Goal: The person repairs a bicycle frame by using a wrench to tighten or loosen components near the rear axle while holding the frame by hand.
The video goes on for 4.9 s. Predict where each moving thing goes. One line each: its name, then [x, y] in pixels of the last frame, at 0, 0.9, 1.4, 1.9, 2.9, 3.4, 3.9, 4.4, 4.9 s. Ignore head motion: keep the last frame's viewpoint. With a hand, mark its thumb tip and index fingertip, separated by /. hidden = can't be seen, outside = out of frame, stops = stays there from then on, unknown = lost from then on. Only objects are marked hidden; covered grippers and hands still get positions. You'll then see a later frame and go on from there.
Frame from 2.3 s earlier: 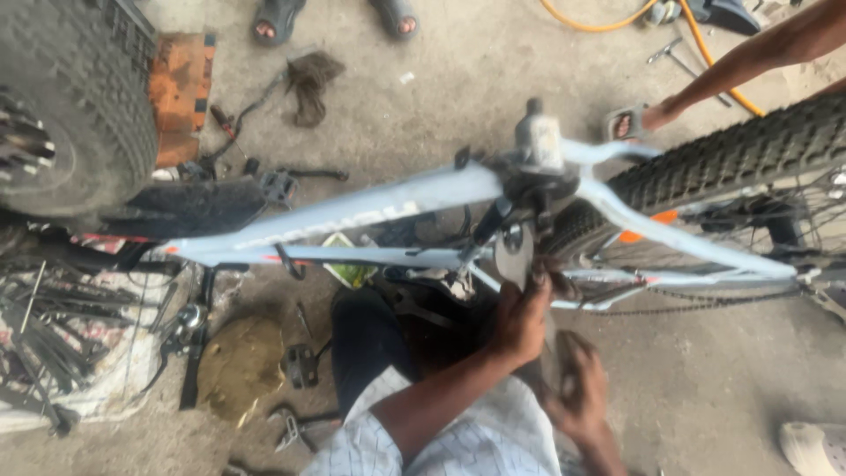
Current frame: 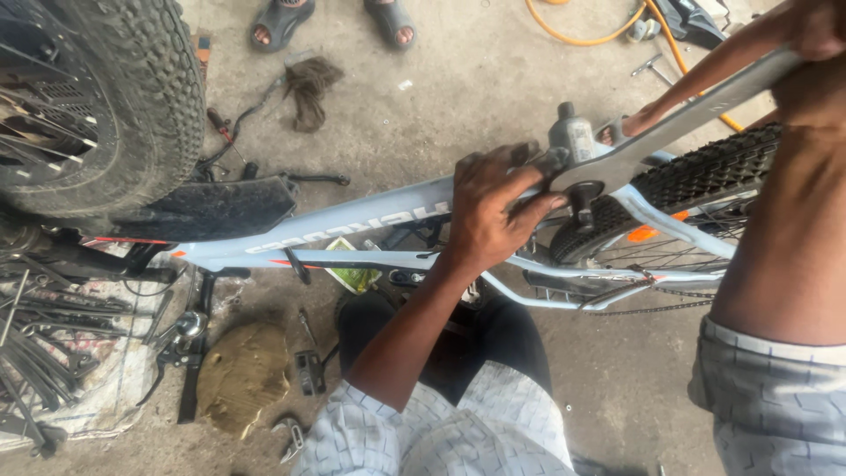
long flat steel wrench: [687, 122] [694, 109] [702, 126] [701, 121] [681, 278] [727, 344] [715, 338] stops
left hand: [561, 202]/[550, 168] [540, 123]/[607, 52] [569, 163]/[640, 132] [581, 158]/[650, 136] [510, 140]/[541, 135] [565, 215]/[578, 214] [564, 216]/[580, 224] [568, 215]/[579, 217] [568, 215]/[578, 218]
right hand: [736, 44]/outside outside [717, 10]/outside [683, 29]/outside [760, 192]/[758, 169] [805, 298]/[789, 286] [795, 301]/[779, 292] stops

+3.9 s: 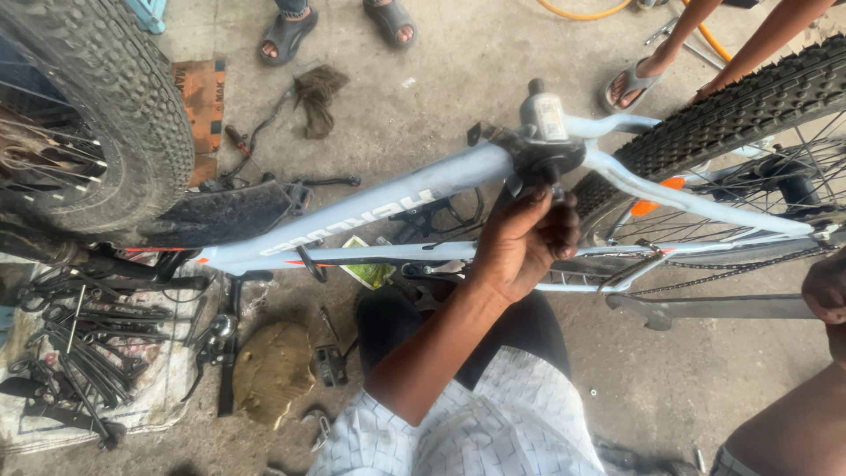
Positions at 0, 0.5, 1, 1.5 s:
long flat steel wrench: [727, 308] [728, 304] [727, 307] [709, 327]
right hand: [810, 262]/[793, 255] [810, 258]/[791, 257] [812, 258]/[792, 260] [812, 302]/[789, 283]

